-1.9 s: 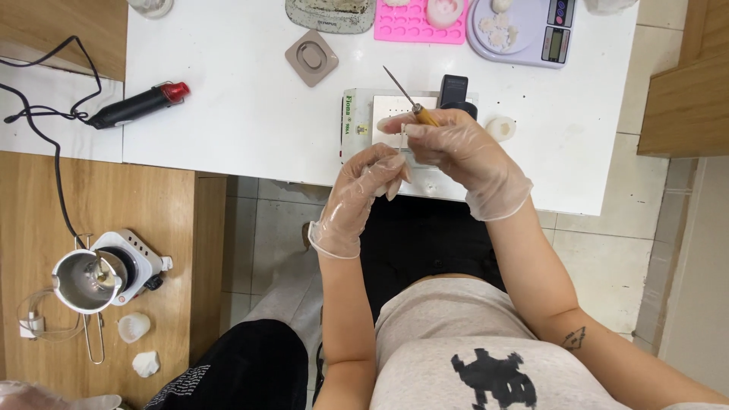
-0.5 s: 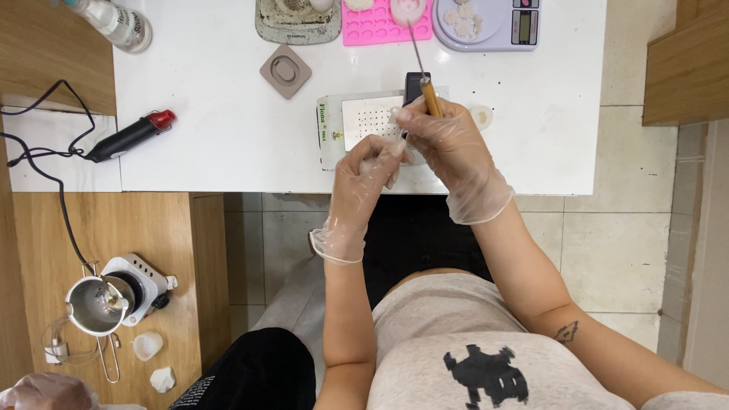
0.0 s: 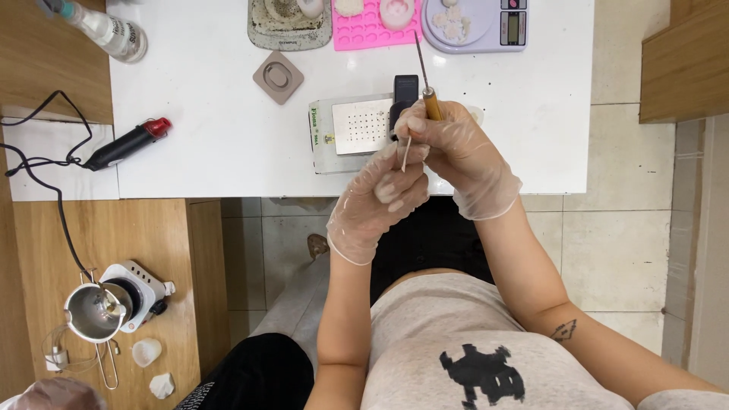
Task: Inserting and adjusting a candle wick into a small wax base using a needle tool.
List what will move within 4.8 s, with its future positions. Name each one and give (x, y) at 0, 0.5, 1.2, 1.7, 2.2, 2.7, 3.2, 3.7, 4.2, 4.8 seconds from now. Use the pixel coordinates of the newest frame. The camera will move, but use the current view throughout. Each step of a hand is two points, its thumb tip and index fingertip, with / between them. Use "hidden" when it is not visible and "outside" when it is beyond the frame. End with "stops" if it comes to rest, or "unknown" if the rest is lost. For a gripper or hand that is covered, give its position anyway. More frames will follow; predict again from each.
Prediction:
wooden-handled needle tool: (427, 88) (423, 96) (353, 108) (366, 71) (348, 125) (352, 126) (348, 123) (336, 124) (341, 133) (332, 148)
white candle wick: (407, 154) (409, 155) (343, 150) (326, 158) (301, 160) (313, 155) (326, 150) (340, 144) (396, 146) (422, 155)
left hand: (389, 152)/(418, 163) (403, 161)/(420, 177) (346, 163)/(340, 171) (322, 157)/(330, 161) (295, 162)/(315, 160) (289, 162)/(306, 160) (288, 159)/(306, 160) (332, 155)/(348, 157) (388, 164)/(390, 177) (406, 161)/(418, 175)
right hand: (412, 121)/(408, 128) (410, 128)/(406, 137) (334, 141)/(353, 144) (369, 77)/(362, 97) (342, 134)/(347, 127) (353, 136)/(356, 131) (343, 131)/(354, 120) (355, 116)/(324, 138) (381, 169)/(376, 175) (432, 152)/(431, 148)

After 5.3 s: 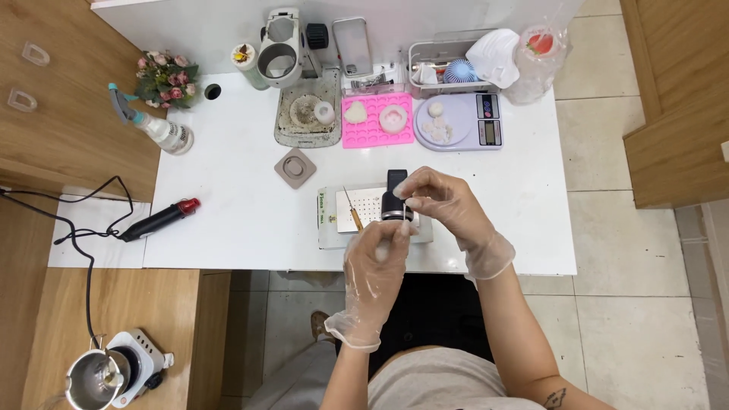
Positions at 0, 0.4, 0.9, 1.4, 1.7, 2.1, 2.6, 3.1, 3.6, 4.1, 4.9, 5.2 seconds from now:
right hand: (409, 204)/(411, 202) (400, 214)/(396, 212) (392, 210)/(390, 203) (400, 213)/(402, 211) (406, 209)/(413, 212) (403, 204)/(403, 207) (405, 208)/(405, 207) (407, 206)/(414, 206) (404, 205)/(405, 208) (404, 205)/(406, 208) (411, 199)/(410, 202) (414, 200)/(411, 201)

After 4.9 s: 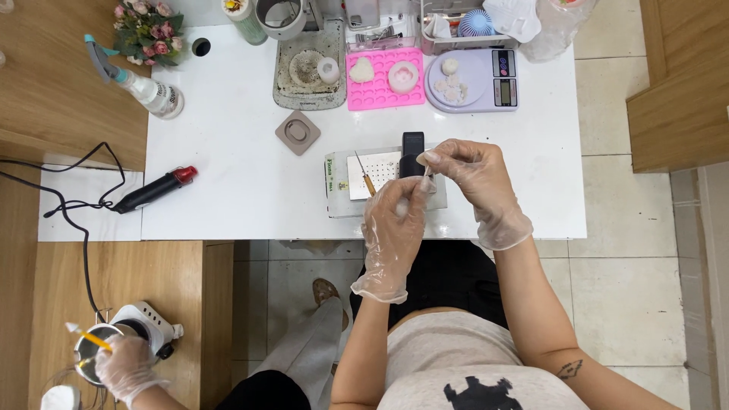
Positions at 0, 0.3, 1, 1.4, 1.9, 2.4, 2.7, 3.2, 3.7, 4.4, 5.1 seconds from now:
white candle wick: (426, 173) (429, 171) (426, 167) (413, 159) (444, 171) (436, 182) (436, 187) (495, 149) (452, 169) (459, 166) (458, 166)
small white wax base: (401, 207) (401, 206) (403, 204) (382, 202) (400, 211) (397, 216) (401, 215) (398, 180) (418, 164) (426, 165) (427, 164)
left hand: (427, 183)/(425, 189) (429, 182)/(428, 190) (422, 186)/(417, 186) (410, 176)/(417, 187) (437, 190)/(444, 198) (434, 196)/(436, 199) (438, 192)/(442, 205) (383, 172)/(406, 141) (388, 155)/(436, 139) (392, 154)/(444, 134) (394, 154)/(444, 134)
right hand: (429, 159)/(427, 163) (431, 161)/(427, 162) (432, 147)/(435, 154) (473, 127)/(481, 107) (448, 182)/(450, 172) (437, 198)/(448, 181) (429, 201)/(433, 168) (464, 142)/(476, 138) (445, 171)/(458, 158) (451, 165)/(460, 166) (444, 169)/(458, 174)

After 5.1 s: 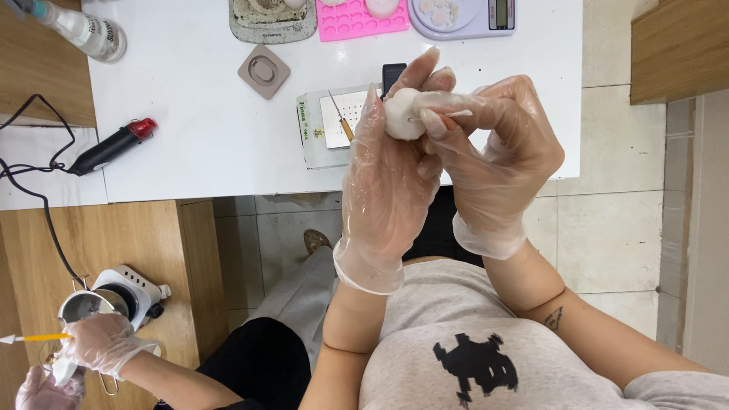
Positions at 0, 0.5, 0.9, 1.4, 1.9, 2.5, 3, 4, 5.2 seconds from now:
white candle wick: (442, 115) (441, 115) (436, 113) (427, 110) (416, 113) (416, 109) (415, 110) (419, 111) (423, 112)
small white wax base: (404, 114) (402, 112) (402, 111) (404, 109) (394, 105) (399, 100) stops
left hand: (362, 102)/(424, 73) (363, 101)/(420, 71) (361, 101)/(420, 69) (365, 103)/(421, 74) (370, 100)/(389, 51) (374, 101)/(398, 68) (378, 102)/(397, 68) (381, 102)/(404, 69) (372, 101)/(399, 66)
right hand: (425, 120)/(442, 124) (415, 115)/(439, 125) (412, 116)/(436, 117) (414, 113)/(431, 106) (421, 115)/(437, 107) (416, 115)/(438, 106) (415, 116)/(436, 110) (418, 119)/(440, 110) (424, 119)/(440, 105)

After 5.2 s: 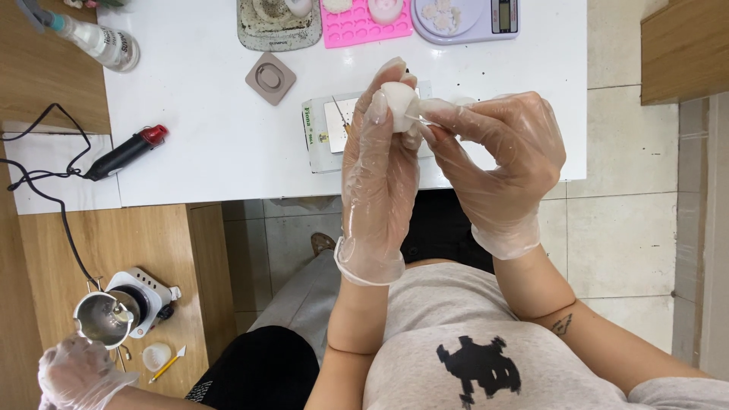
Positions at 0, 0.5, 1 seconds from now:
left hand: (370, 110)/(397, 75) (382, 109)/(401, 71) (392, 109)/(404, 80)

